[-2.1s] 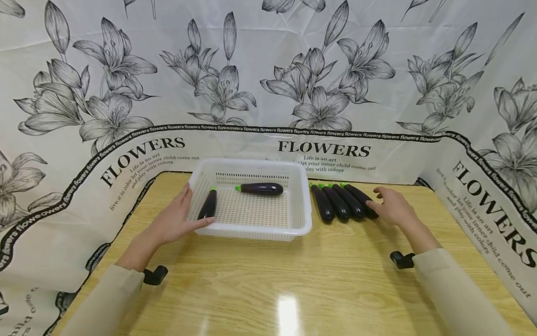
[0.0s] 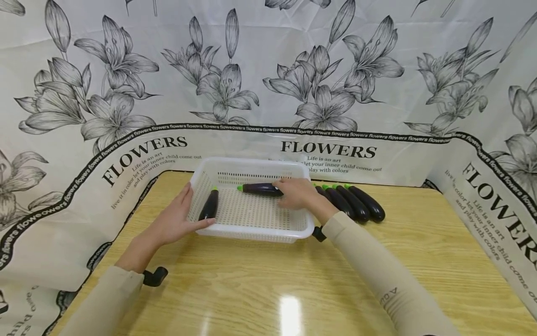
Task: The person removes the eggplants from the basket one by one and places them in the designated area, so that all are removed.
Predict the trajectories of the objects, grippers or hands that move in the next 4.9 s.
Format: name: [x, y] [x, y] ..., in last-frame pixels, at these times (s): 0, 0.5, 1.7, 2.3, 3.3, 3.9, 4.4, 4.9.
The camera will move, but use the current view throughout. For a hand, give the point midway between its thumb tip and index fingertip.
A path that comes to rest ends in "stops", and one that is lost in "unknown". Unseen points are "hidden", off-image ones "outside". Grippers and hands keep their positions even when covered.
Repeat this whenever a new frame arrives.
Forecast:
dark purple eggplant with green stem: [263, 189] [263, 194] [254, 200] [254, 200] [259, 203] [259, 191] [282, 176] [301, 178]
right hand: [282, 193] [282, 199] [260, 203] [260, 209] [271, 209] [273, 196] [296, 183] [314, 182]

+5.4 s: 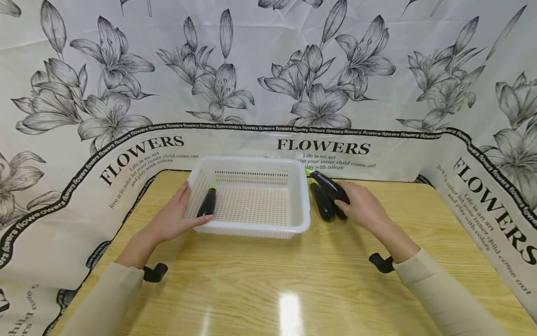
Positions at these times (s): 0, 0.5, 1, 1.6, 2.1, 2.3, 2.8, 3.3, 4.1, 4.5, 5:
dark purple eggplant with green stem: [331, 189] [364, 184] [375, 188] [371, 190] [370, 196] [374, 198] stops
right hand: [342, 191] [376, 188] [388, 190] [385, 192] [386, 192] [384, 190] [342, 180] [281, 190] [221, 203] [217, 209] [212, 204]

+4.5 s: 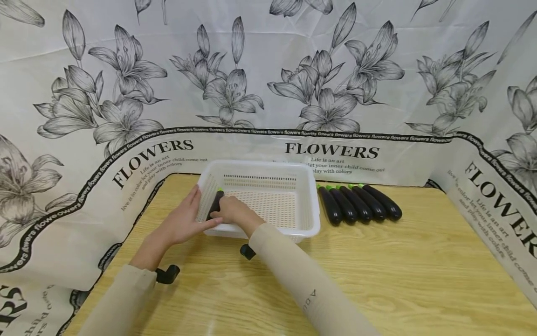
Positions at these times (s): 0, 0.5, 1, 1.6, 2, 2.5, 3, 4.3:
dark purple eggplant with green stem: [216, 206] [217, 208] [228, 211] [247, 192] [270, 187] [308, 190] [341, 190] [401, 197]
right hand: [226, 212] [221, 207] [234, 204] [256, 193] [278, 184] [316, 188] [350, 189] [409, 194]

